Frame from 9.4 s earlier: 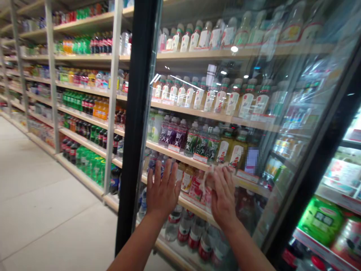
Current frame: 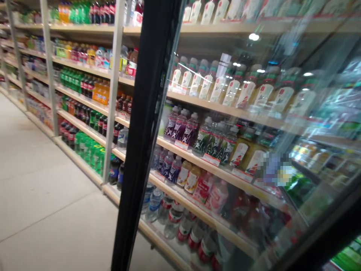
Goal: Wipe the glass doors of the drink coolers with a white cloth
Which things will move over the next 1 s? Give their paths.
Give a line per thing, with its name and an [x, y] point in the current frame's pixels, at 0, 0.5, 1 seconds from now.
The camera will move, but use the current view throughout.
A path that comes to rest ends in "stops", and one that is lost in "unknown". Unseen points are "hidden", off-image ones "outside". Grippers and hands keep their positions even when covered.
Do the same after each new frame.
black-framed glass cooler door: [231, 124] [231, 124] [250, 117]

